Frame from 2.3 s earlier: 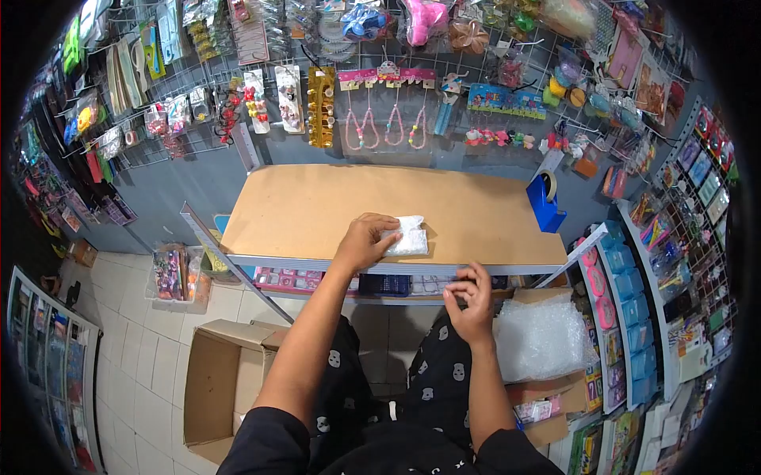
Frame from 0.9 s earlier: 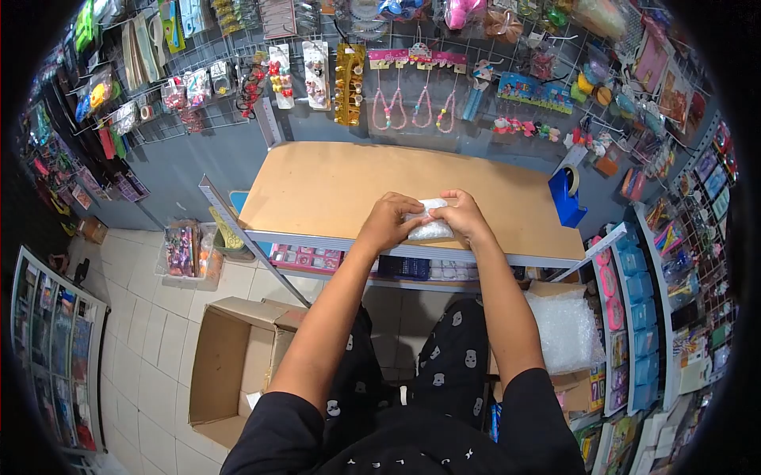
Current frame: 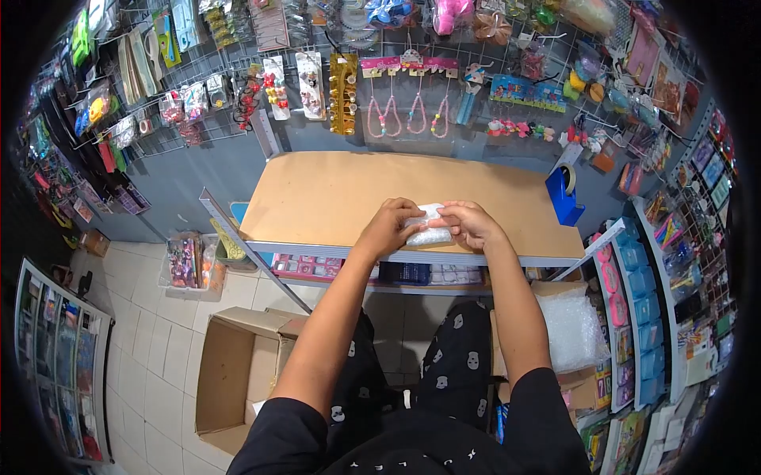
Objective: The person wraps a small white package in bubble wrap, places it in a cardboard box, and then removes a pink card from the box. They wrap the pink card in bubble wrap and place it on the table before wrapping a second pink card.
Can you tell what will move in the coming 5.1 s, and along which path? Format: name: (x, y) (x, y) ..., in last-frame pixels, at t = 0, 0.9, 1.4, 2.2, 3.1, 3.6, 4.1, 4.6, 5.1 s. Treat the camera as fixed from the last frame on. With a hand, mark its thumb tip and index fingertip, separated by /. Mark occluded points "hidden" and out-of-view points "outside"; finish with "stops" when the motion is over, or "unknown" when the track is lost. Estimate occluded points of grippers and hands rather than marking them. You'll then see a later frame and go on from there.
small white bubble-wrapped package: (428, 224) (436, 226) (451, 228) (431, 236) (237, 388) (266, 408) (257, 421) hidden hidden
left hand: (423, 228)/(423, 215) (425, 250)/(427, 225) (418, 217)/(418, 210) (425, 224)/(414, 216) (235, 387)/(238, 391) (254, 396)/(245, 407) (379, 273)/(368, 247) (429, 222)/(425, 217) (430, 224)/(426, 218)
right hand: (439, 209)/(437, 207) (437, 231)/(435, 217) (435, 243)/(447, 200) (438, 225)/(436, 212) (435, 231)/(436, 215) (435, 234)/(437, 217) (433, 236)/(434, 224) stops

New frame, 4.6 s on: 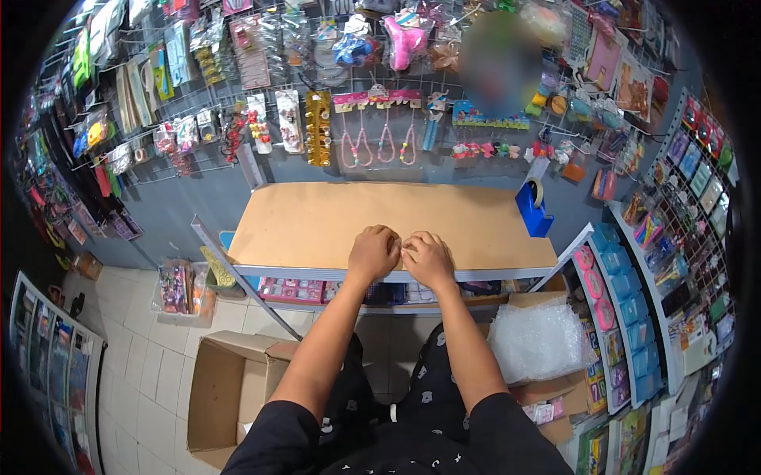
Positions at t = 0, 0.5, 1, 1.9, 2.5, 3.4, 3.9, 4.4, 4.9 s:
left hand: (398, 243)/(395, 239) (399, 245)/(396, 239) (401, 244)/(396, 239) (401, 243)/(395, 240) (399, 242)/(394, 238) (385, 241)/(382, 237) stops
right hand: (404, 252)/(407, 246) (406, 252)/(408, 247) (405, 255)/(407, 250) (405, 254)/(407, 249) (580, 317)/(583, 314) (656, 327)/(664, 312) (659, 327)/(665, 309) (664, 325)/(671, 303) (664, 327)/(672, 306)

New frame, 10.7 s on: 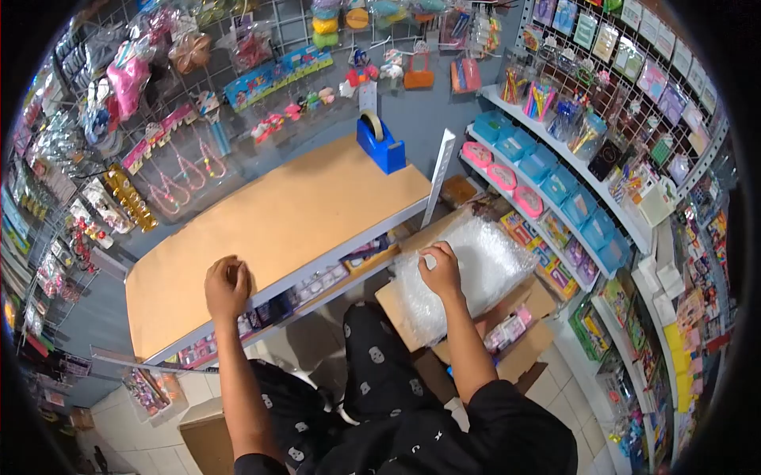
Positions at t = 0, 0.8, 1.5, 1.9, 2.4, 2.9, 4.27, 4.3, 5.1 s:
clear bubble wrap sheet: (458, 275) (449, 281) (453, 279) (364, 296) (292, 328) (240, 249) stops
left hand: (242, 267)/(236, 265) (399, 326)/(398, 306) (448, 310)/(443, 294) (352, 320)/(353, 298) (278, 359)/(279, 345) (205, 300)/(179, 278) (226, 289)/(211, 280) stops
right hand: (421, 260)/(424, 254) (451, 266)/(458, 264) (513, 229)/(512, 211) (356, 361)/(350, 333) (323, 333)/(338, 278) (258, 236)/(255, 204) (257, 288)/(253, 271) (262, 299)/(258, 286) (409, 377)/(412, 375)

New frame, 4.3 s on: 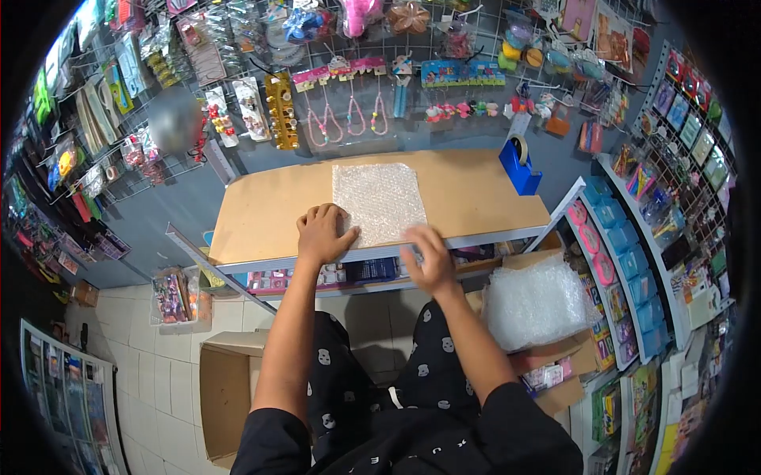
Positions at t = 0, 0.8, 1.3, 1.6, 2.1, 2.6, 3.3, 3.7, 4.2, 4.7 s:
pink and white card pack: hidden (551, 375) (551, 375) (554, 374) (557, 370) (566, 367) (397, 201) (375, 209) (379, 209) (374, 202)
left hand: (357, 231)/(342, 217) (350, 227)/(340, 215) (345, 223)/(336, 215) (342, 223)/(334, 214) (345, 224)/(336, 215) (356, 228)/(343, 216) (352, 231)/(340, 219) (353, 232)/(341, 216) (357, 228)/(350, 203) (358, 230)/(350, 209)
right hand: (403, 250)/(405, 237) (473, 376)/(476, 375) (544, 385)/(544, 386) (545, 373)/(549, 375) (564, 368)/(563, 370) (577, 365)/(575, 361) (399, 202)/(412, 185) (381, 218)/(383, 197) stops

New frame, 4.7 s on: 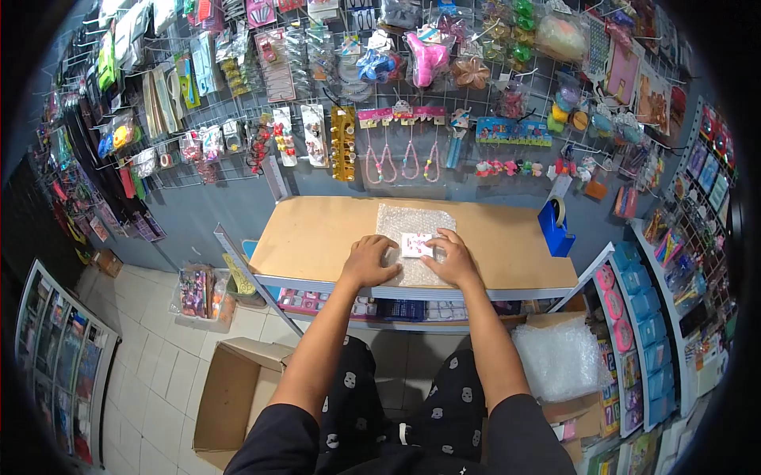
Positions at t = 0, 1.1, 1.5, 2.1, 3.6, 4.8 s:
left hand: (398, 268)/(393, 247) (397, 271)/(405, 245) (399, 264)/(406, 247) (396, 253)/(399, 245) (390, 244)/(378, 224) (401, 248)/(397, 245)
right hand: (423, 260)/(429, 244) (432, 256)/(438, 250) (426, 287)/(427, 276) (420, 237)/(423, 238) (432, 243)/(437, 242) (432, 247)/(437, 247)

